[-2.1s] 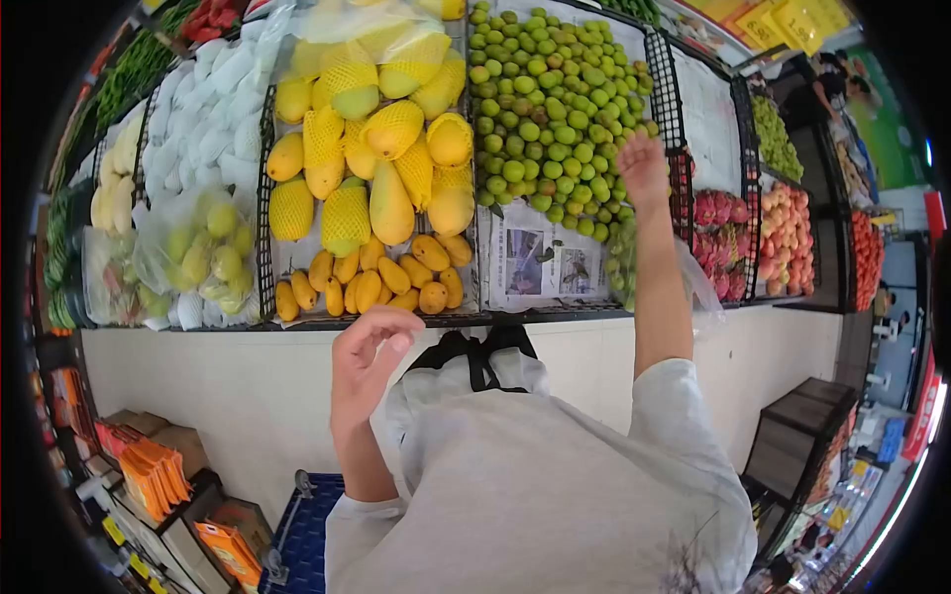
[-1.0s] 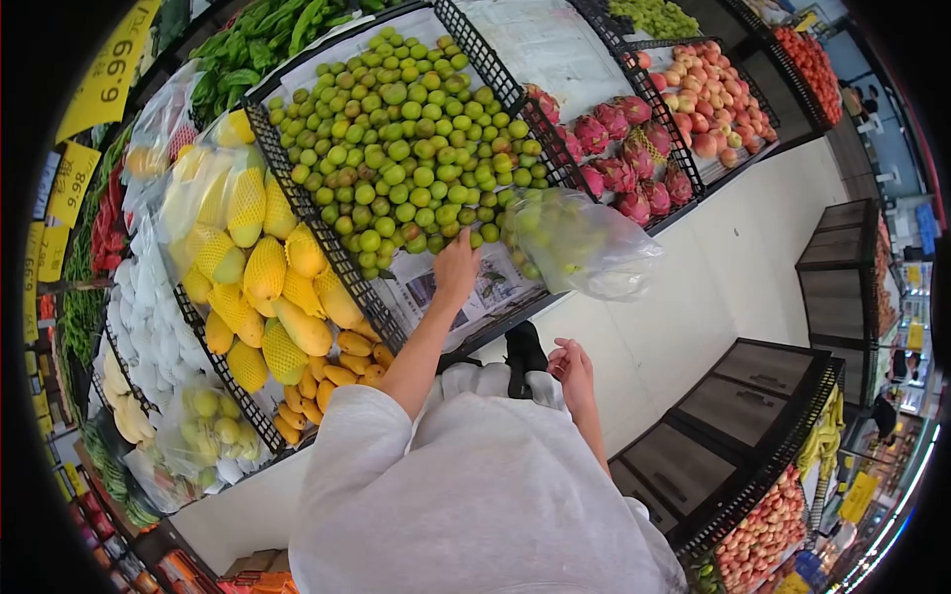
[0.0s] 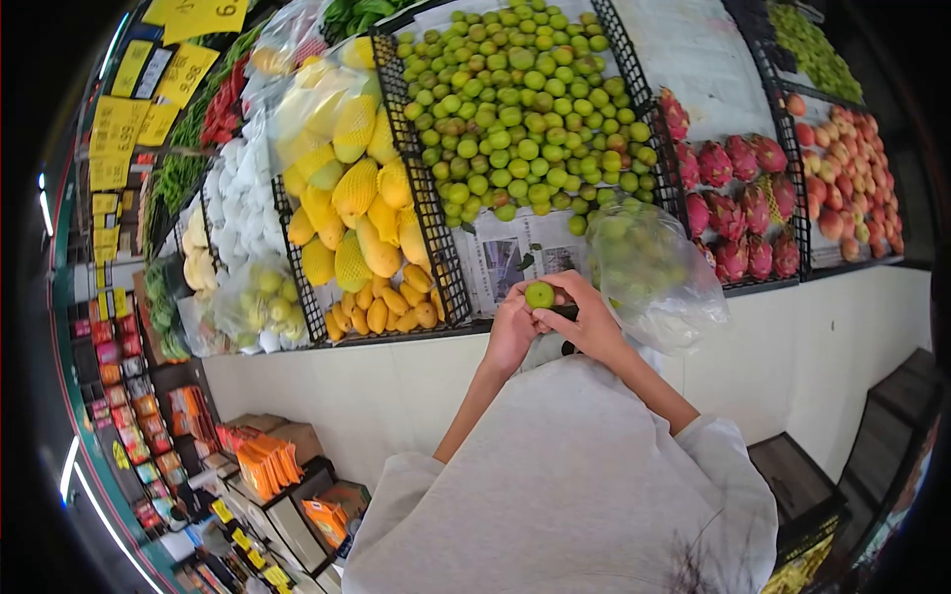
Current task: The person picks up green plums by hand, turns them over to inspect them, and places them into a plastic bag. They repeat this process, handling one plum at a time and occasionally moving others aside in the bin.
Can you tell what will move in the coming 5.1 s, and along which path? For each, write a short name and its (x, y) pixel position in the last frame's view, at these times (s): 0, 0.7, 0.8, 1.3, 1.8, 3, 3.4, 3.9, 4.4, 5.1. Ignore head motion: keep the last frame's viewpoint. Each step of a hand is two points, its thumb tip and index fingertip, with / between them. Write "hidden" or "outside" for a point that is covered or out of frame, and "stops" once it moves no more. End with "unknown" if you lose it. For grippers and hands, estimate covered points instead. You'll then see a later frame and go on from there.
green plum: (539, 296) (446, 323) (429, 327) (367, 339) (415, 325) (671, 304) hidden hidden hidden hidden
green plum: hidden hidden hidden (555, 298) (555, 298) (555, 298) (552, 289) (547, 277) (512, 302) (414, 339)
left hand: (521, 292)/(541, 285) (425, 322)/(458, 312) (409, 327)/(442, 319) (363, 341)/(385, 336) (416, 343)/(411, 312) (552, 304)/(548, 286) (563, 304)/(550, 287) (550, 283)/(541, 280) (507, 305)/(512, 303) (397, 330)/(422, 346)
right hand: (543, 318)/(544, 281) (451, 339)/(435, 311) (431, 346)/(416, 318) (370, 351)/(349, 336) (430, 327)/(427, 313) (651, 301)/(658, 291) (624, 278)/(631, 249) (610, 276)/(604, 251) (546, 324)/(550, 301) (402, 356)/(399, 330)

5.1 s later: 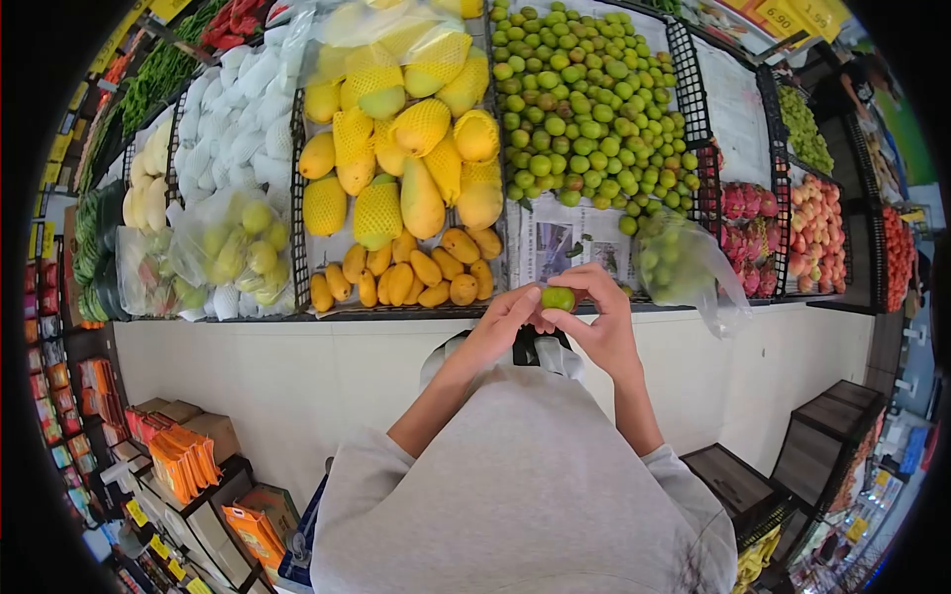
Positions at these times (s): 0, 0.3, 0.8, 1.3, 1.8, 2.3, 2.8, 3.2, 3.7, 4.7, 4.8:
green plum: (557, 298) (516, 300) (532, 305) (650, 299) (725, 285) (749, 279) (742, 273) (772, 312) hidden hidden hidden
green plum: (624, 292) (624, 292) (624, 292) (624, 292) (624, 292) (624, 292) (624, 292) (624, 292) (611, 281) (574, 253) (547, 265)
left hand: (532, 286)/(552, 309) (492, 304)/(509, 319) (513, 294)/(551, 310) (625, 288)/(640, 316) (716, 278)/(720, 294) (749, 270)/(752, 284) (738, 266)/(745, 263) (676, 250)/(684, 259) (630, 295)/(623, 280) (565, 231)/(579, 251) (528, 246)/(549, 266)
right hand: (545, 317)/(556, 283) (506, 320)/(511, 288) (518, 323)/(531, 290) (660, 297)/(646, 287) (731, 290)/(720, 271) (739, 301)/(750, 265) (735, 290)/(750, 257) (784, 297)/(776, 301) (725, 268)/(710, 260) (600, 259)/(610, 229) (551, 277)/(556, 243)

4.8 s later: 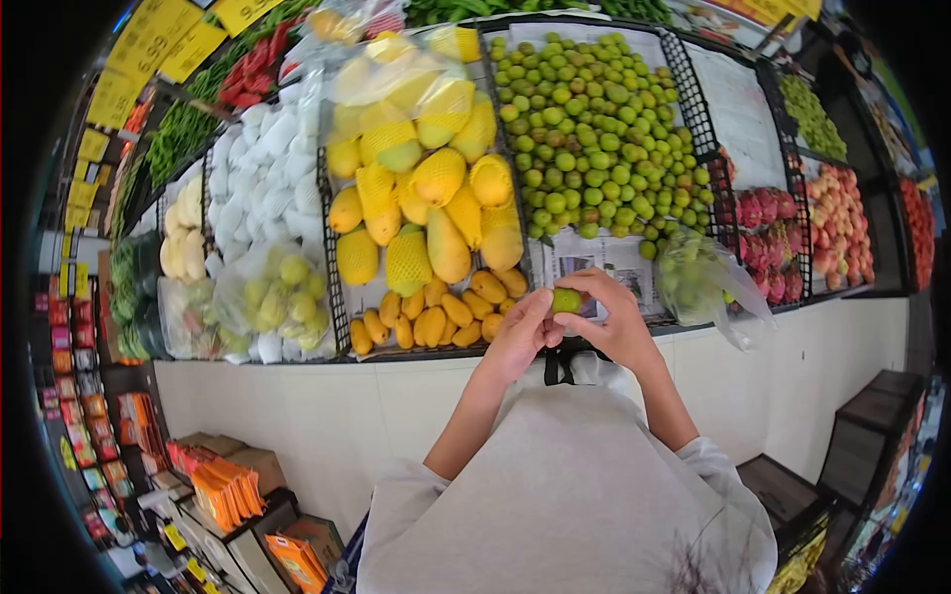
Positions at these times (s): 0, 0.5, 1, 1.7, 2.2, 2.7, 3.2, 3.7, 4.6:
green plum: (566, 301) (555, 338) (616, 343) (648, 102) hidden hidden hidden hidden hidden
green plum: (648, 249) (648, 249) (648, 249) (648, 249) (646, 250) (635, 246) (648, 294) (585, 296) (576, 319)
left hand: (541, 290)/(563, 306) (522, 330)/(569, 336) (618, 332)/(642, 345) (635, 101)/(651, 112) (645, 259)/(645, 243) (646, 257)/(629, 237) (654, 313)/(630, 289) (559, 305)/(568, 290) (553, 310)/(593, 315)
right hand: (562, 318)/(564, 286) (545, 366)/(547, 331) (628, 367)/(643, 334) (735, 371)/(742, 356) (773, 341)/(777, 326) (760, 330)/(758, 314) (660, 320)/(659, 282) (587, 317)/(585, 279) (570, 340)/(576, 303)

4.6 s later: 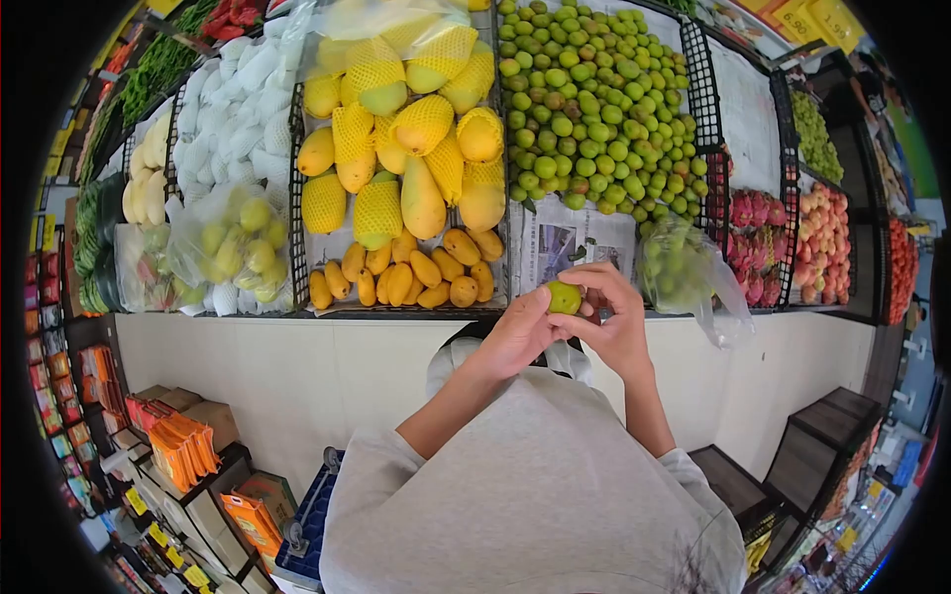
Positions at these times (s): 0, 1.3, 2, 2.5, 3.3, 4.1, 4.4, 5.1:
green plum: hidden hidden hidden hidden (647, 277) (504, 299) (522, 293) (639, 324)
left hand: (541, 285)/(582, 295) (620, 243)/(610, 244) (667, 212)/(655, 204) (637, 197)/(640, 177) (631, 304)/(651, 248) (471, 284)/(532, 283) (496, 281)/(540, 286) (634, 340)/(650, 312)
right hand: (556, 319)/(567, 280) (704, 299)/(687, 281) (737, 301)/(726, 290) (749, 326)/(740, 318) (641, 299)/(652, 260) (495, 326)/(504, 278) (514, 314)/(523, 272) (653, 310)/(623, 314)

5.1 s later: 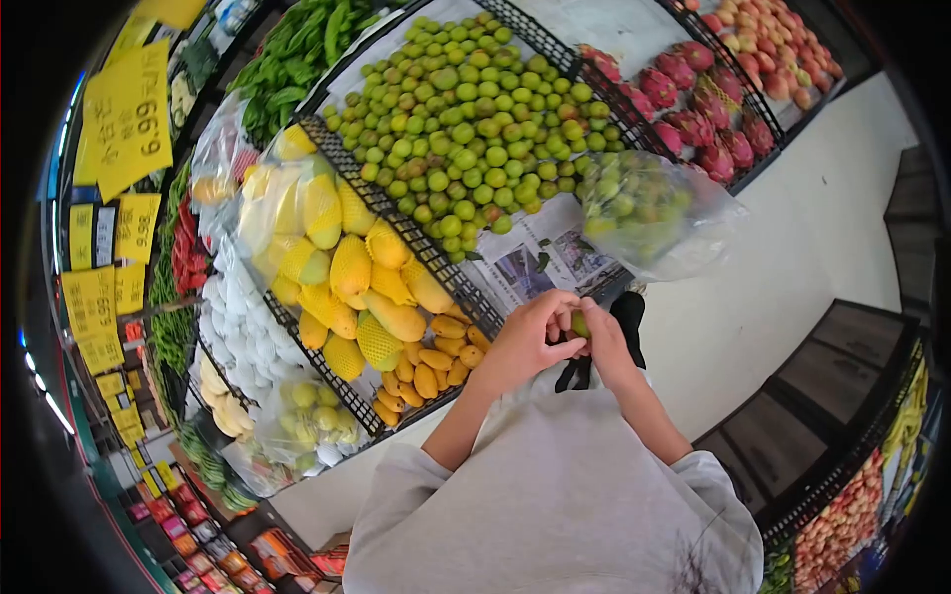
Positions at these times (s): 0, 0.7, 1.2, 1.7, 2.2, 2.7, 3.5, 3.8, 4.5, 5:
green plum: (580, 322) (698, 243) hidden hidden hidden hidden hidden hidden hidden hidden
green plum: hidden hidden hidden (547, 166) (527, 271) (457, 363) (454, 378) (473, 369) (510, 348) (660, 289)
left hand: (579, 343)/(578, 308) (564, 179)/(546, 167) (552, 179)/(540, 171) (559, 172)/(537, 166) (548, 275)/(511, 256) (473, 372)/(439, 360) (471, 382)/(434, 373) (467, 370)/(470, 359) (509, 352)/(513, 318) (584, 217)/(589, 208)
right hand: (588, 298)/(565, 320) (700, 218)/(688, 252) (671, 176)/(655, 189) (686, 235)/(676, 231) (565, 294)/(557, 266) (466, 381)/(452, 346) (458, 393)/(448, 366) (468, 387)/(459, 362) (508, 369)/(493, 342) (654, 296)/(651, 269)

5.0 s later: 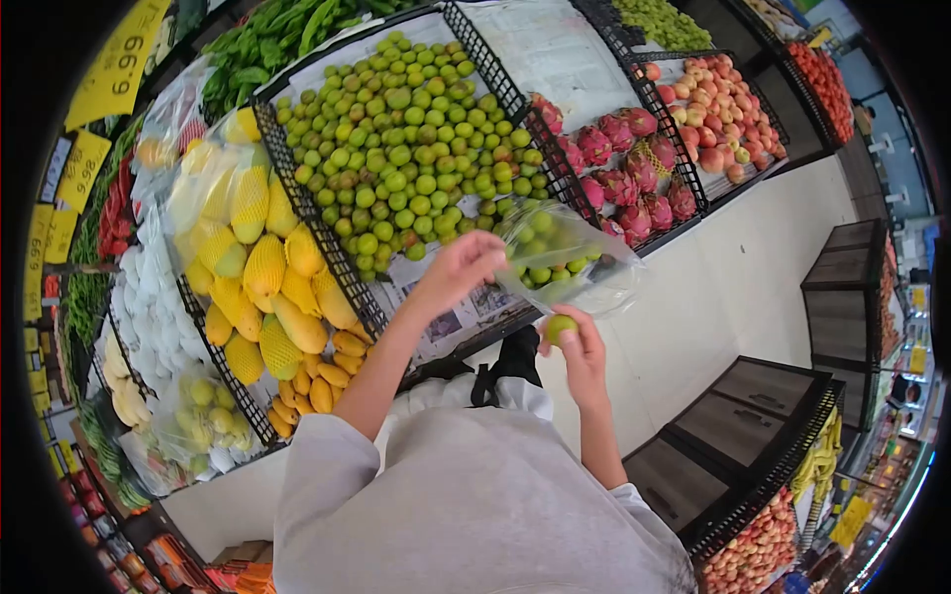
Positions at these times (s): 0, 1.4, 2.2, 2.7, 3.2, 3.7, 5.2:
green plum: hidden (468, 247) (424, 322) (361, 366) (341, 394) (399, 354) hidden
left hand: (498, 254)/(503, 247) (483, 258)/(461, 231) (415, 338)/(414, 299) (342, 369)/(360, 353) (322, 386)/(355, 383) (374, 354)/(420, 358) (501, 222)/(482, 214)
right hand: (554, 335)/(554, 311) (568, 238)/(547, 249) (435, 342)/(426, 302) (362, 386)/(344, 359) (345, 412)/(328, 387) (397, 360)/(391, 339) (573, 314)/(553, 306)

